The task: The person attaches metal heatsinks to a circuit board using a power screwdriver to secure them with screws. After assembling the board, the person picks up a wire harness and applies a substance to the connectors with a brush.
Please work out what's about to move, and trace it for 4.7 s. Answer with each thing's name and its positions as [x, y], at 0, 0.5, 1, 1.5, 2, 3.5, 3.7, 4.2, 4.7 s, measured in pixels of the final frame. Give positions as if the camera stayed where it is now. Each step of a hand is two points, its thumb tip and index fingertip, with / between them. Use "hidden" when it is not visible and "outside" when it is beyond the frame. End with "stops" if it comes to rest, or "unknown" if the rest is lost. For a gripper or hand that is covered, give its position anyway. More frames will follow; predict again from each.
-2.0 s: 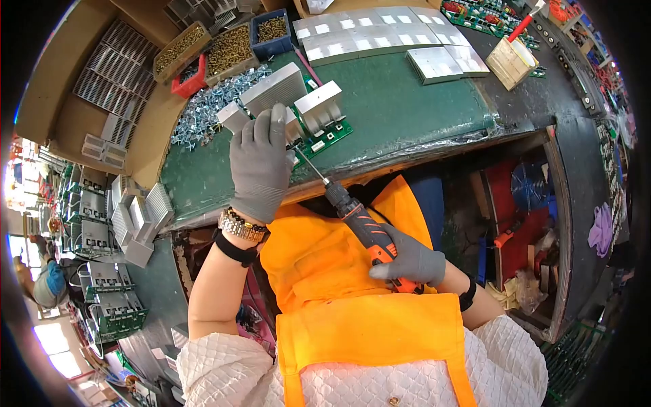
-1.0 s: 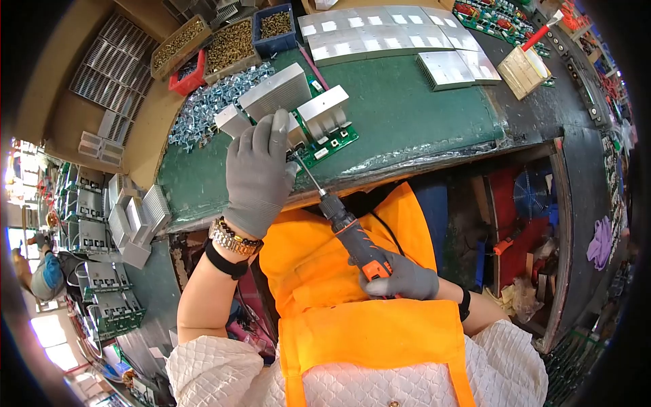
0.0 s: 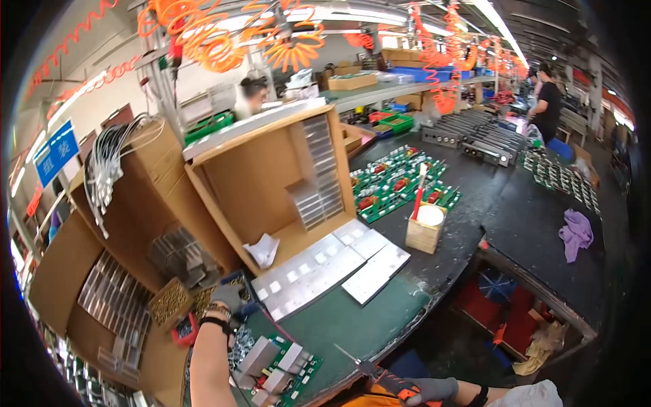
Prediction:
black and orange power screwdriver: [394, 384] [391, 374] [386, 372] [335, 388] outside [351, 401] [348, 400] [330, 403] outside
small brass screw: hidden hidden hidden hidden [232, 390] [280, 362] [276, 359] [245, 361] [266, 388]
small metal clip: hidden hidden hidden hidden hidden hidden hidden [233, 361] [255, 390]
left hand: [248, 302]/[243, 291] [248, 304]/[240, 293] [235, 294]/[232, 290] [240, 355]/[243, 349] [223, 385]/[233, 387] [245, 332]/[246, 329] [244, 323]/[244, 319] [231, 366]/[231, 361] [254, 401]/[243, 389]
right hand: [411, 404]/[393, 394] [398, 385]/[394, 390] [396, 382]/[387, 380] outside/[343, 392] outside outside outside/[359, 406] outside outside

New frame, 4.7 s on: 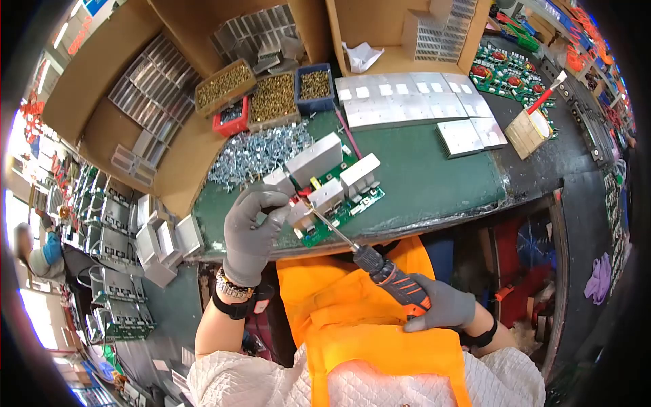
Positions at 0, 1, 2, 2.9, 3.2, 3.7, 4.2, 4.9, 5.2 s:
black and orange power screwdriver: [393, 280] [368, 295] [372, 290] [431, 280] [435, 249] [442, 241] [416, 242] [394, 260] [387, 264]
small brass screw: [308, 206] [312, 226] [311, 226] hidden hidden hidden hidden hidden hidden
small metal clip: [301, 200] [306, 228] hidden hidden hidden hidden hidden hidden hidden
left hand: [290, 217]/[285, 194] [305, 230]/[295, 198] [305, 227]/[295, 196] [303, 240]/[280, 197] [303, 106]/[310, 86] [313, 91]/[310, 87] [322, 73]/[328, 65] [310, 162]/[320, 170] [292, 177]/[306, 187]
right hand: [404, 329]/[402, 284] [375, 339]/[373, 313] [383, 331]/[383, 303] [432, 324]/[430, 289] [435, 303]/[429, 262] [438, 292]/[433, 252] [419, 296]/[413, 255] [402, 314]/[398, 268] [402, 316]/[392, 273]

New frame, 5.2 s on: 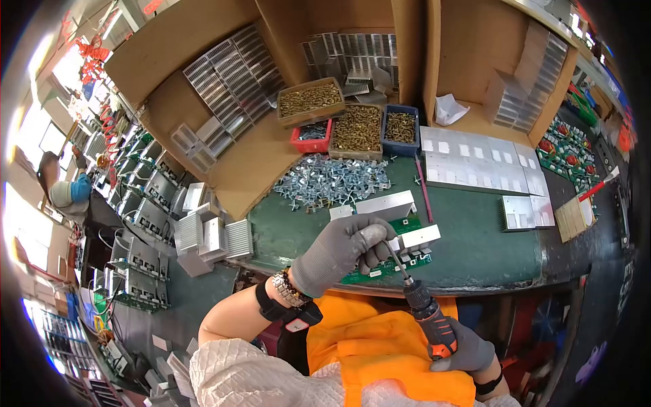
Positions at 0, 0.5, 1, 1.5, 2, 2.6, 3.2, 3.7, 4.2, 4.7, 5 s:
black and orange power screwdriver: [430, 319] [423, 325] [435, 316] [431, 322] [439, 324] [447, 333] [444, 325] [441, 328] [438, 329] stops
small brass screw: [387, 242] [371, 255] [395, 221] [385, 233] [395, 226] [421, 257] [418, 256] [410, 254] [410, 254] hidden hidden
small metal clip: hidden hidden hidden [319, 165] [406, 224] [420, 255] [429, 255] hidden hidden hidden hidden
left hand: [383, 228]/[390, 239] [365, 245]/[374, 250] [287, 167]/[282, 164] [313, 174]/[312, 170] [390, 236]/[390, 232] [418, 266]/[423, 256] [408, 254]/[427, 236] [407, 250]/[429, 222] [408, 251]/[429, 234] [418, 253]/[430, 250] [422, 257]/[433, 255]
right hand: [430, 368]/[430, 328] [427, 372]/[426, 335] [430, 369]/[431, 329] [427, 371]/[430, 331] [434, 368]/[437, 328] [441, 370]/[444, 342] [440, 361]/[441, 335] [438, 364]/[443, 331] [432, 366]/[439, 332] [431, 367]/[439, 334] [429, 368]/[437, 337]

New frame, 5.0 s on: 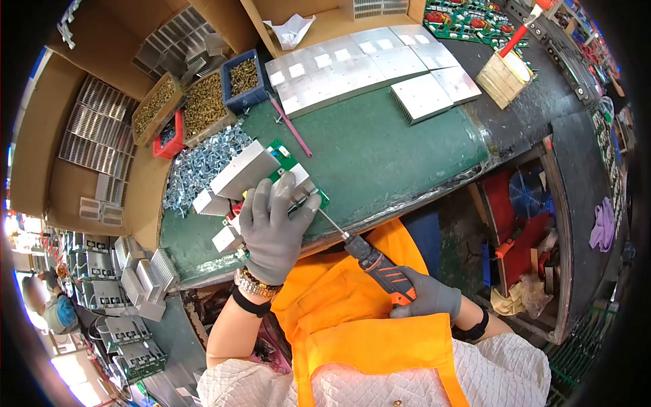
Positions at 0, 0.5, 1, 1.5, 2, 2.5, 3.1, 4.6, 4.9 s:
black and orange power screwdriver: [382, 271] [382, 268] [380, 267] [378, 265] [402, 256] [417, 262] [390, 248] [387, 269] [383, 267]
left hand: [304, 205]/[313, 197] [292, 204]/[305, 181] [284, 206]/[291, 171] [284, 205]/[293, 172] [229, 91]/[233, 77] [243, 86]/[246, 79] [276, 127]/[283, 111] [289, 219]/[272, 164] [289, 216]/[270, 164]
right hand: [391, 317]/[389, 275] [391, 312]/[388, 274] [391, 313]/[384, 277] [390, 313]/[383, 278] [410, 306]/[403, 265] [419, 302]/[404, 264] [402, 318]/[386, 249] [401, 313]/[395, 275] [396, 310]/[392, 271]

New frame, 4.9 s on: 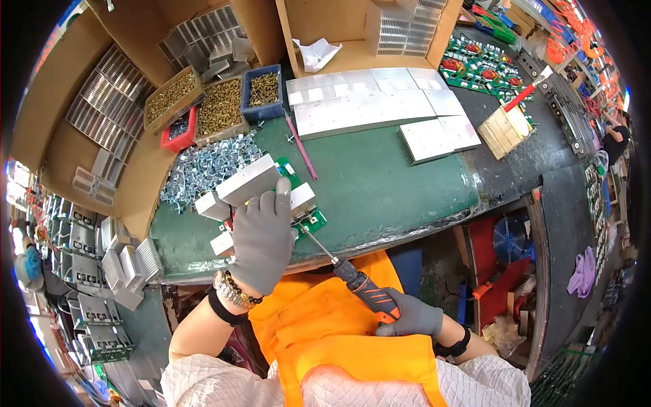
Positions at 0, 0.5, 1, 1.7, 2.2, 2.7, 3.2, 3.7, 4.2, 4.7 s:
black and orange power screwdriver: [368, 292] [366, 294] [366, 293] [350, 294] [361, 291] [362, 289] [362, 287] [380, 267] [366, 287] [369, 289]
left hand: [288, 232]/[282, 180] [288, 230]/[283, 181] [289, 230]/[283, 180] [293, 232]/[286, 184] [305, 226]/[288, 181] stops
right hand: [376, 333]/[375, 297] [373, 335]/[373, 299] [372, 336]/[373, 300] [353, 337]/[353, 306] [363, 335]/[364, 300] [364, 331]/[365, 298] [363, 329]/[368, 293] [379, 310]/[374, 274] [371, 327]/[369, 293] [384, 328]/[365, 305]

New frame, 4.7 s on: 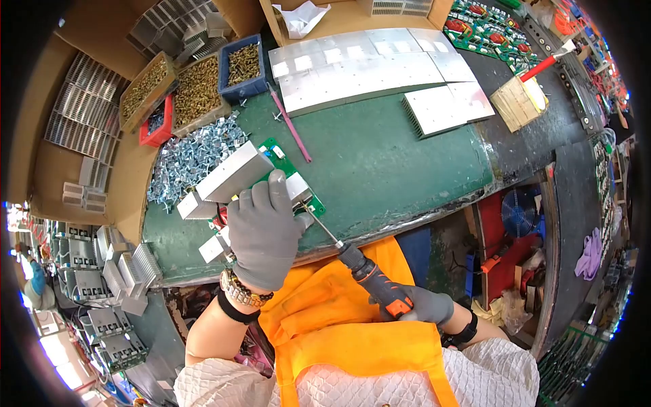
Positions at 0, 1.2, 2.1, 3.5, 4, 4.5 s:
green circuit board with heatsinks: [250, 197] [201, 252] [242, 199] stops
black and orange power screwdriver: [375, 282] [418, 223] [393, 171] stops
black and white wire harness: hidden hidden hidden [185, 317] [316, 226] [354, 255]
left hand: [301, 218]/[276, 175] [144, 244]/[156, 215] [235, 288]/[247, 275] [68, 271]/[73, 250] [357, 280]/[368, 269] [359, 269]/[361, 264]
right hand: [392, 325]/[372, 296] [428, 260]/[434, 214] outside [281, 323]/[286, 305] [514, 179]/[463, 120] [378, 174]/[338, 152]

